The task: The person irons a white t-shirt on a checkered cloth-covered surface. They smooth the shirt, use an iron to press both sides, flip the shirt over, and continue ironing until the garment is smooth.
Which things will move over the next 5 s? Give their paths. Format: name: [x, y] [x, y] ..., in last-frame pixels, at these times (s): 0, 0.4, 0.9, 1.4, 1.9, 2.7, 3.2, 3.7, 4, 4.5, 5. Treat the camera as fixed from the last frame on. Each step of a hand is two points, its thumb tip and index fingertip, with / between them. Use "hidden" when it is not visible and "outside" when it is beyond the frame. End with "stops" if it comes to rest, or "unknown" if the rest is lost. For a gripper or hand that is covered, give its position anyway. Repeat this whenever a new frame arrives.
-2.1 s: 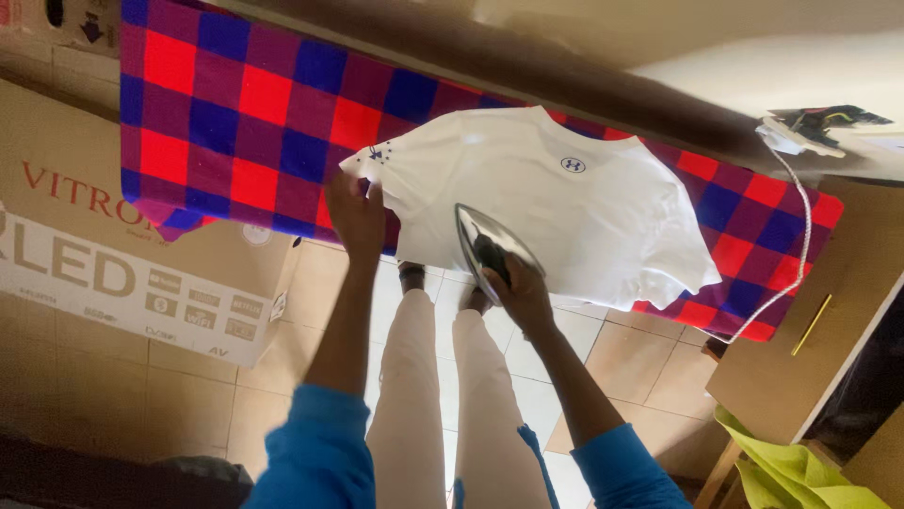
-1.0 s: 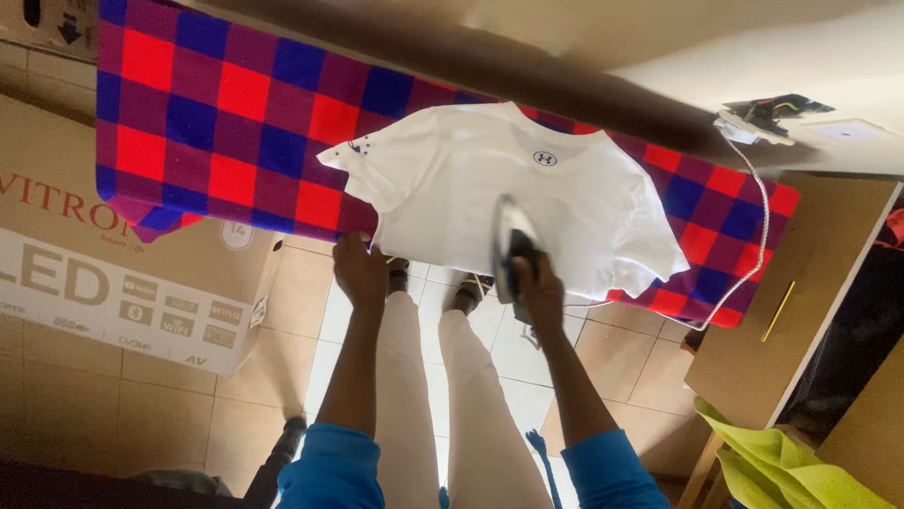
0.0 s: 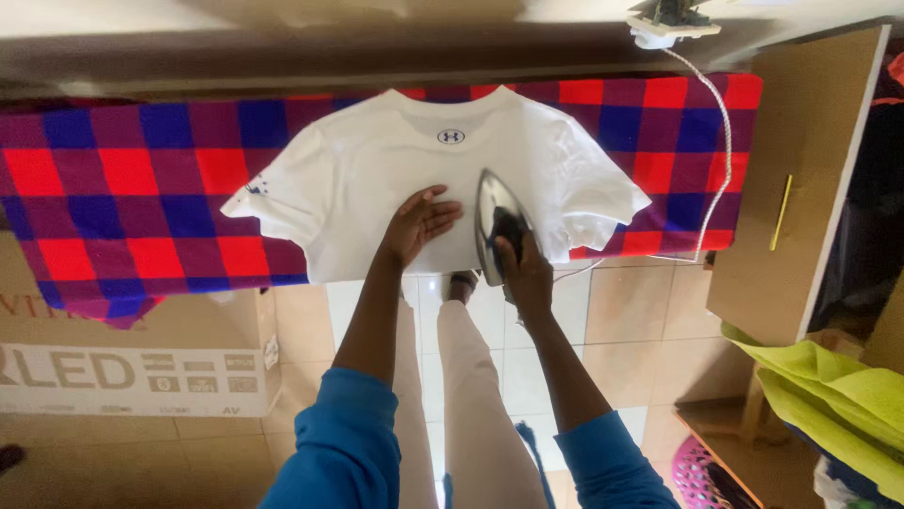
silver and black iron: [503, 226] [515, 193] [490, 211] [409, 198] [365, 187] [431, 226] [504, 210] [526, 223] [502, 260] [469, 263] [459, 212]
left hand: [425, 194]/[442, 192] [369, 170]/[388, 176] [408, 184]/[395, 151] [349, 175]/[331, 140] [320, 137]/[307, 136] [328, 145]/[305, 115] [448, 206]/[439, 170] [448, 205]/[435, 172] [411, 216]/[386, 188] [359, 230]/[325, 207] [357, 232]/[325, 207]
right hand: [500, 237]/[513, 241] [513, 195]/[526, 198] [487, 223]/[502, 220] [403, 220]/[425, 222] [360, 205]/[382, 204] [435, 245]/[452, 244] [504, 229]/[518, 232] [514, 246]/[530, 237] [479, 290]/[497, 279] [457, 286]/[475, 271] [459, 224]/[476, 221]

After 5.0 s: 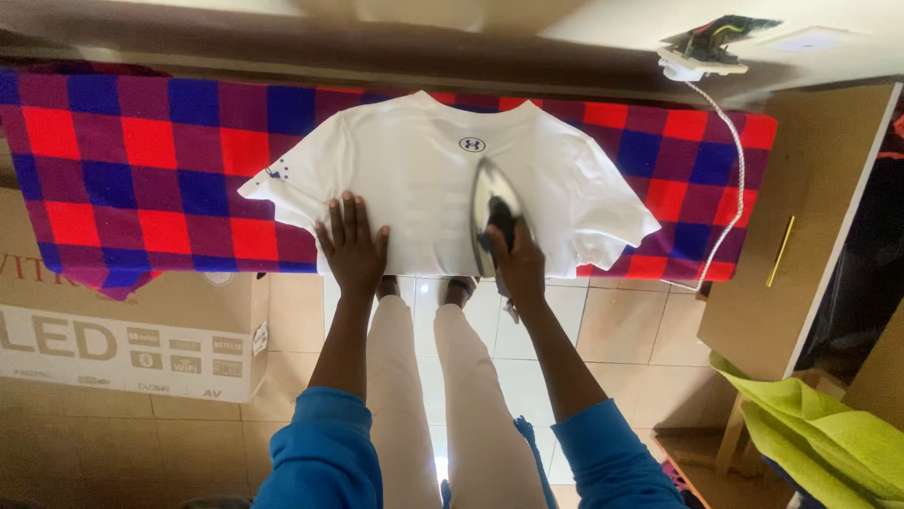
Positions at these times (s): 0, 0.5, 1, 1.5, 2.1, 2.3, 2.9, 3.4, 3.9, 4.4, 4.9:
white t-shirt: [452, 191] [452, 191] [452, 191] [452, 191] [452, 191] [452, 191] [459, 188] [393, 268] [372, 284] [355, 301] [366, 330]
silver and black iron: [497, 218] [477, 232] [553, 269] [768, 204] [755, 201] [714, 209] stops
left hand: [385, 226]/[356, 198] [384, 225]/[358, 198] [401, 215]/[368, 191] [536, 233]/[536, 193] [545, 229]/[546, 192] [543, 232]/[546, 197] [498, 295]/[495, 270] [497, 408]/[513, 387] [248, 298]/[272, 283] [133, 215]/[183, 193] unknown
right hand: [491, 229]/[507, 228] [459, 256]/[476, 249] [554, 298]/[564, 276] [702, 237]/[748, 226] [686, 235]/[721, 226] [650, 264]/[673, 265] [576, 252]/[590, 248] [499, 292]/[513, 281] [454, 365]/[486, 342] [456, 440]/[460, 411] [465, 402]/[689, 318]

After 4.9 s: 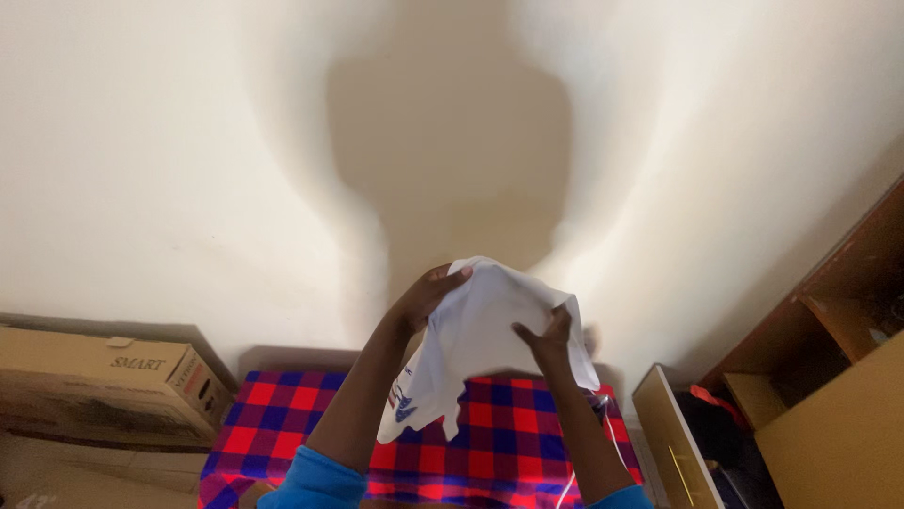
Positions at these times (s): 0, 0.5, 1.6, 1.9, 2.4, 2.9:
white t-shirt: [480, 332] [455, 391] [468, 374] [477, 391] [475, 366] [471, 330]
left hand: [467, 270]/[478, 272] [487, 316]/[493, 307] [473, 310]/[469, 300] [485, 309]/[480, 299] [398, 244]/[398, 236] [363, 258]/[366, 257]
right hand: [513, 327]/[556, 301] [485, 315]/[483, 284] [504, 308]/[510, 299] [487, 302]/[494, 297] [530, 367]/[542, 364] [583, 291]/[586, 290]

